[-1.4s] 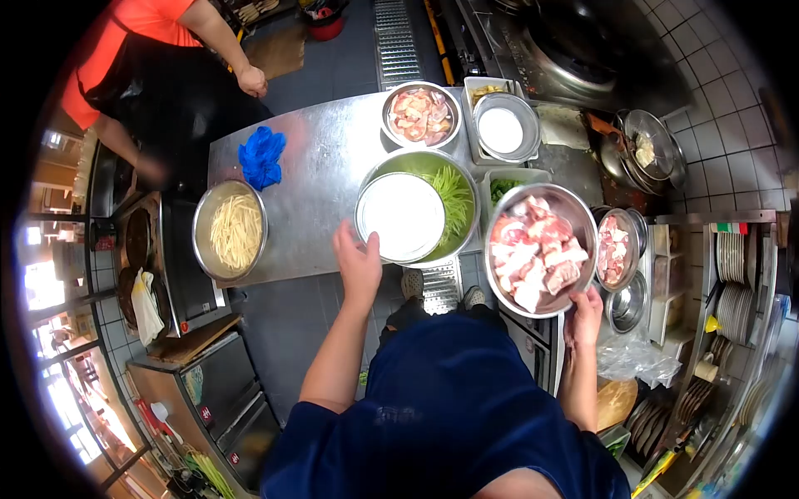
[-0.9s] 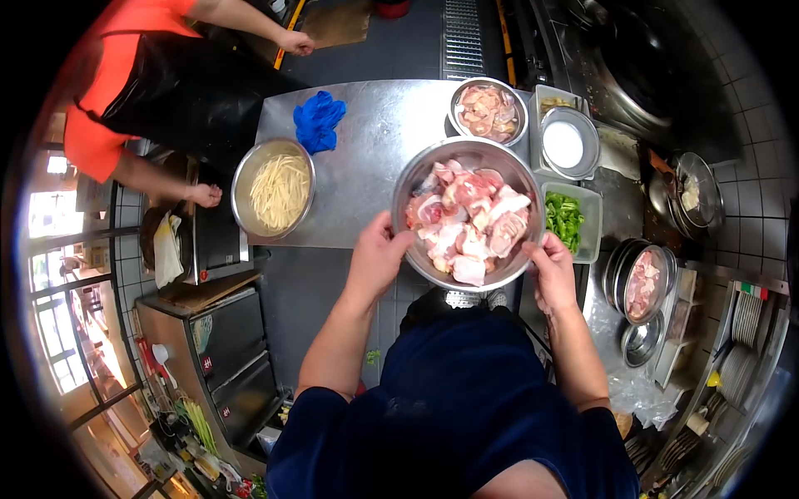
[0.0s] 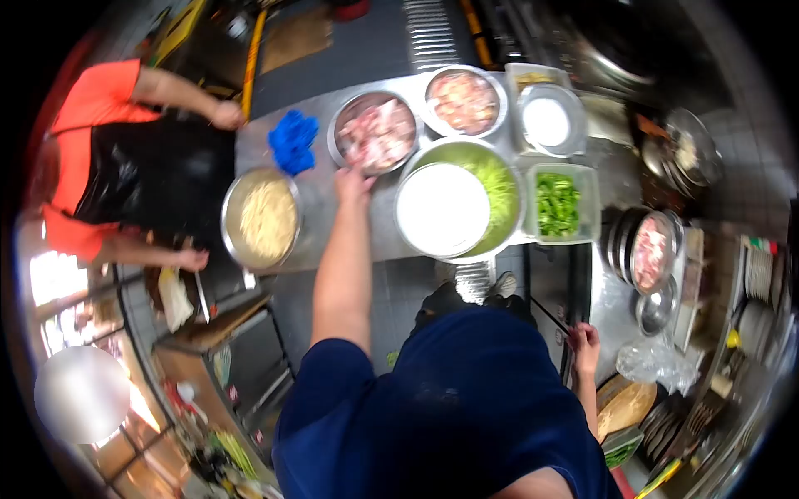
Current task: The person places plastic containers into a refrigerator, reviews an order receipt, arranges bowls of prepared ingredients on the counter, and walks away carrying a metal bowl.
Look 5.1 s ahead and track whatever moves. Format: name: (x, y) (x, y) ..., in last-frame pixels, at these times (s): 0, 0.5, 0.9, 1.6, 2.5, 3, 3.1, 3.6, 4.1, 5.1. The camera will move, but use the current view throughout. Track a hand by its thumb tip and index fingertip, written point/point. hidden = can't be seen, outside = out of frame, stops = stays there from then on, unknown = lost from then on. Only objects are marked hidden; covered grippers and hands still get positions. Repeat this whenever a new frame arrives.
steel bowl of pale yellow strips: (261, 218) (261, 220) (276, 220) (332, 231) (338, 218) (338, 218) (338, 218) (338, 218) (338, 218) hidden
nested empty steel bowls: (657, 307) (657, 307) (657, 307) (657, 307) (657, 307) (660, 301) (662, 298) (679, 311) (663, 355) (563, 456)
left hand: (360, 156)/(357, 161) (272, 254)/(275, 248) (295, 254)/(290, 249) (344, 272)/(348, 263) (496, 296)/(492, 302) (539, 308)/(531, 311) (522, 306)/(514, 306) (567, 302)/(562, 301) (632, 315)/(630, 307) (586, 436)/(588, 425)
right hand: (580, 327)/(579, 326) (544, 346)/(547, 343) (554, 327)/(553, 326) (556, 344)/(549, 341) (646, 345)/(656, 345) (656, 326)/(659, 330) (656, 323)/(658, 327) (664, 334)/(662, 333) (639, 381)/(643, 378) (537, 464)/(534, 465)

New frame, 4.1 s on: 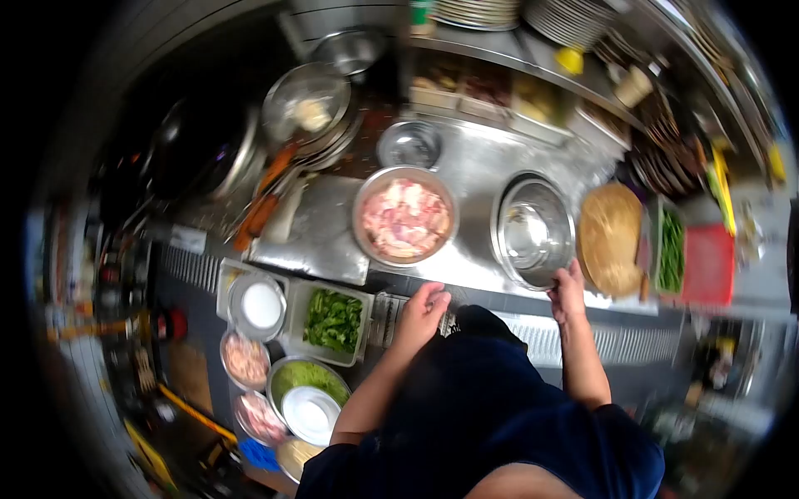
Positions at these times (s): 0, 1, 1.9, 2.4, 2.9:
nested empty steel bowls: (534, 231) (605, 367) (641, 416) (675, 419) (702, 396)
left hand: (445, 297)/(441, 287) (583, 363)/(580, 344) (651, 359)/(650, 345) (709, 375)/(710, 370) (710, 368)/(708, 362)
right hand: (556, 271)/(560, 254) (596, 400)/(603, 393) (632, 438)/(633, 439) (674, 431)/(672, 435) (700, 408)/(699, 411)

